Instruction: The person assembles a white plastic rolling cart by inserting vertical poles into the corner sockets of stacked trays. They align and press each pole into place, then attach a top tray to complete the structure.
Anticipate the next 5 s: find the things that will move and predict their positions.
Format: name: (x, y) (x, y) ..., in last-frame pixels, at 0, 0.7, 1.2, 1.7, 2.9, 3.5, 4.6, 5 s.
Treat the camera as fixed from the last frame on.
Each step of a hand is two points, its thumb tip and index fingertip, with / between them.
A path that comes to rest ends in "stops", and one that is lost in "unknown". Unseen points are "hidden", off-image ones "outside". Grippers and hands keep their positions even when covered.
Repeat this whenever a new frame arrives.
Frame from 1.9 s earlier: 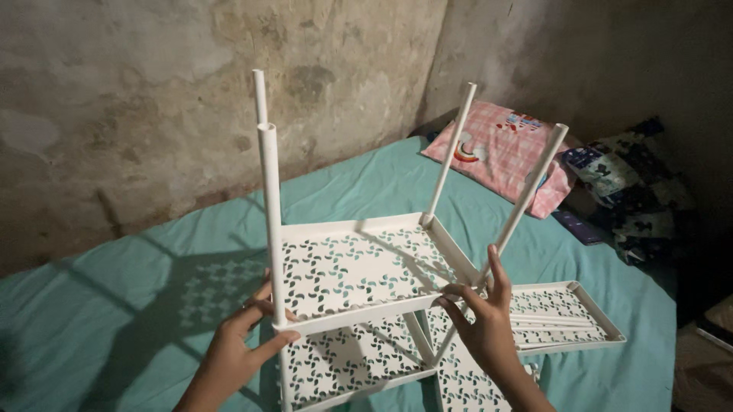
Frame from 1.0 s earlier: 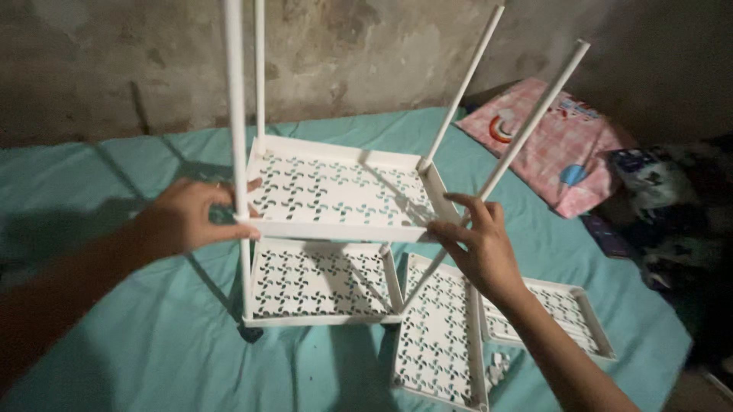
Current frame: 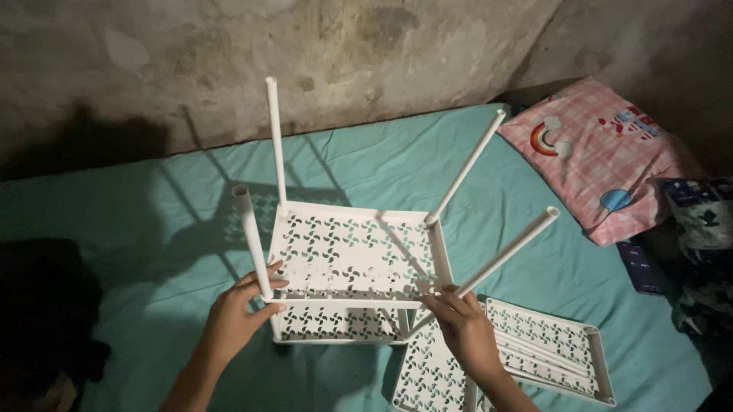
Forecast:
white plastic cart frame with poles: (353, 265) (362, 269) (359, 271) (358, 274) (358, 274) (358, 274) (359, 266) (370, 284)
white perforated plastic tray: (433, 371) (433, 371) (433, 371) (433, 371) (438, 357) (449, 368) (539, 305) (574, 270)
left hand: (281, 308)/(284, 285) (287, 268)/(288, 260) (284, 234)/(289, 211) (270, 271)/(245, 231) (386, 400)/(385, 374) outside/(399, 395) (358, 303)/(369, 285) (376, 314)/(389, 302)
right hand: (437, 314)/(424, 297) (466, 300)/(462, 270) (505, 258)/(562, 218) (469, 340)/(474, 323) outside/(474, 408) outside/(493, 401) (632, 384)/(617, 366) (704, 353)/(676, 333)

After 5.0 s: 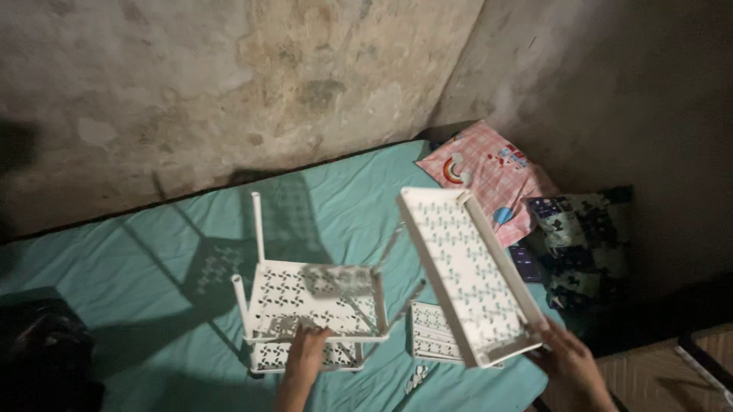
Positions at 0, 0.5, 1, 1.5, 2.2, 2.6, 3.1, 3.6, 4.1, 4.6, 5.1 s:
white plastic cart frame with poles: (313, 309) (330, 345) (332, 352) (316, 389) stops
white perforated plastic tray: (467, 277) (438, 272) (384, 273) (367, 294) (361, 295) (353, 286) (351, 295) (348, 307) (357, 308) (392, 258) (372, 267)
left hand: (323, 332)/(333, 321) (336, 373)/(346, 361) (342, 370)/(346, 351) (247, 312)/(277, 307) (244, 293)/(251, 311) (243, 286)/(251, 304) (231, 295)/(244, 306) (221, 306)/(235, 307) (239, 325)/(248, 268) (261, 267)/(253, 256) (263, 259)/(260, 255)
right hand: (547, 325)/(536, 313) (528, 301)/(511, 289) (486, 277)/(469, 269) (462, 270)/(444, 266) (470, 250)/(447, 241) (443, 317)/(451, 268) (442, 329)/(448, 293) (451, 334)/(453, 307) (451, 333)/(458, 301) (473, 288)/(479, 285) (465, 278)/(455, 281)

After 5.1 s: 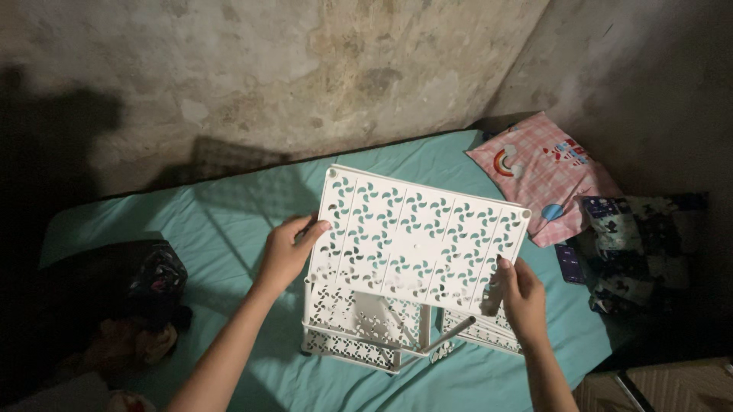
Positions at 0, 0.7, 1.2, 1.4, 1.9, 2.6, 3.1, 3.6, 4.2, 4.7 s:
white perforated plastic tray: (417, 243) (409, 259) (406, 261) (402, 261) (392, 257) (395, 257) (397, 262) (402, 244) (411, 255) (398, 260)
left hand: (326, 226)/(322, 224) (318, 240)/(324, 239) (323, 256)/(322, 235) (317, 251)/(318, 237) (308, 249)/(314, 238) (312, 245)/(324, 248) (317, 250)/(325, 252) (314, 243)/(316, 223) (316, 264)/(319, 234) (296, 254)/(302, 231)
right hand: (504, 263)/(494, 266) (506, 268)/(490, 290) (501, 277)/(482, 291) (498, 275)/(482, 296) (475, 286)/(488, 263) (454, 317)/(482, 272) (468, 315)/(484, 281) (486, 293)/(488, 275) (493, 289)/(509, 263) (489, 297)/(497, 274)

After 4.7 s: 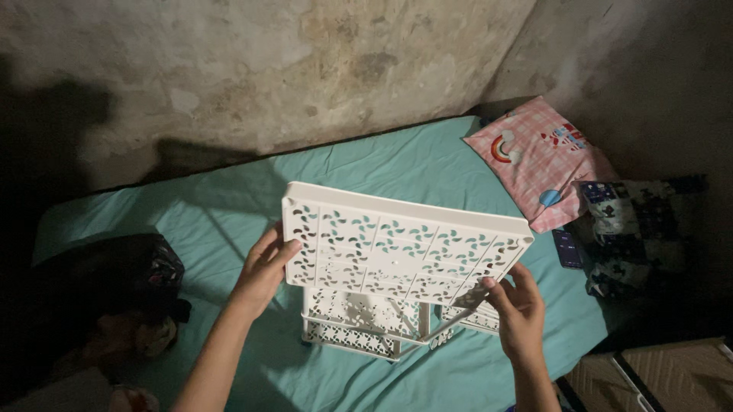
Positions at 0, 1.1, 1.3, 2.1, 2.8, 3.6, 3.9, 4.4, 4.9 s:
white perforated plastic tray: (399, 248) (408, 256) (406, 268) (392, 270) (367, 246) (364, 251) (369, 243) (439, 223) (405, 251)
left hand: (295, 244)/(300, 221) (357, 279)/(351, 246) (383, 251)/(371, 207) (342, 229)/(343, 212) (264, 225)/(266, 209) (254, 246)/(252, 234) (265, 255)/(259, 244) (332, 258)/(332, 241) (360, 285)/(361, 285)
right hand: (490, 283)/(498, 260) (462, 218)/(448, 190) (446, 234)/(435, 208) (468, 245)/(467, 220) (467, 286)/(467, 266) (432, 301)/(476, 263) (447, 300)/(466, 272) (558, 260)/(568, 224) (478, 270)/(478, 242)

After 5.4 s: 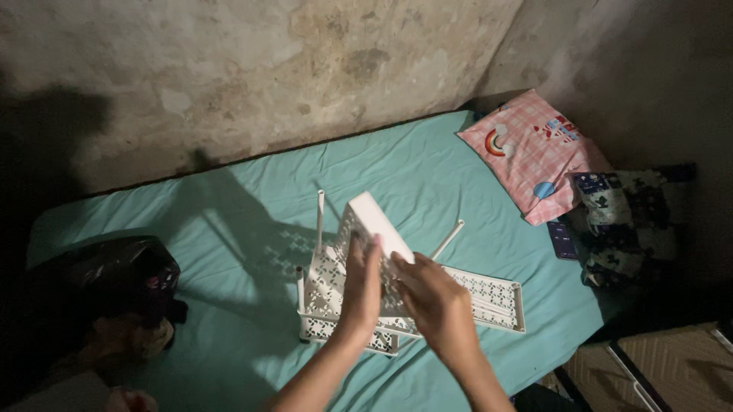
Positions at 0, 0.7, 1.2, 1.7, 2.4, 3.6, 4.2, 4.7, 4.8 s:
white perforated plastic tray: (373, 246) (345, 258) (340, 272) (339, 273) (327, 275) (399, 242) (404, 235) (395, 232) (390, 231)
left hand: (376, 244)/(364, 231) (347, 254)/(318, 222) (327, 259)/(310, 228) (319, 262)/(312, 230) (258, 262)/(274, 242) (314, 228)/(310, 218) (326, 244)/(321, 220) (458, 310)/(467, 290) (456, 314)/(472, 295)
right hand: (402, 290)/(404, 259) (359, 326)/(358, 283) (371, 332)/(367, 322) (379, 328)/(376, 322) (409, 293)/(414, 276) (494, 277)/(488, 269) (508, 266)/(498, 261) (510, 271)/(496, 265) (508, 271)/(493, 265)

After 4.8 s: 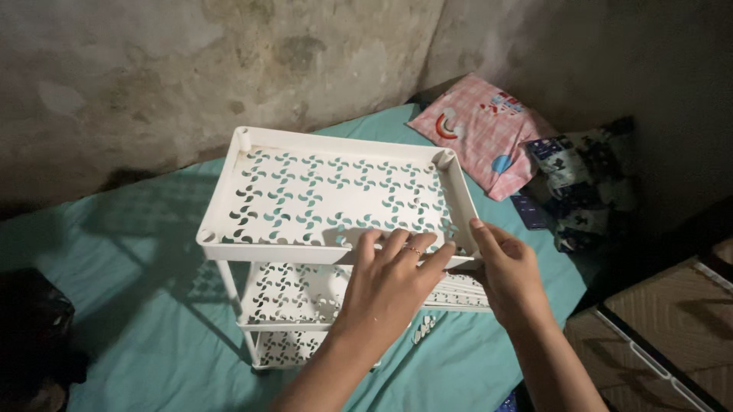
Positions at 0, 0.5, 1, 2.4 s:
white plastic cart frame with poles: (307, 300) (307, 300) (398, 298) (391, 309)
left hand: (430, 276)/(444, 248) (412, 271)/(437, 250) (410, 261)/(420, 240) (415, 245)/(426, 228)
right hand: (479, 223)/(460, 225) (480, 231)/(453, 227) (443, 272)/(437, 255) (446, 252)/(443, 239)

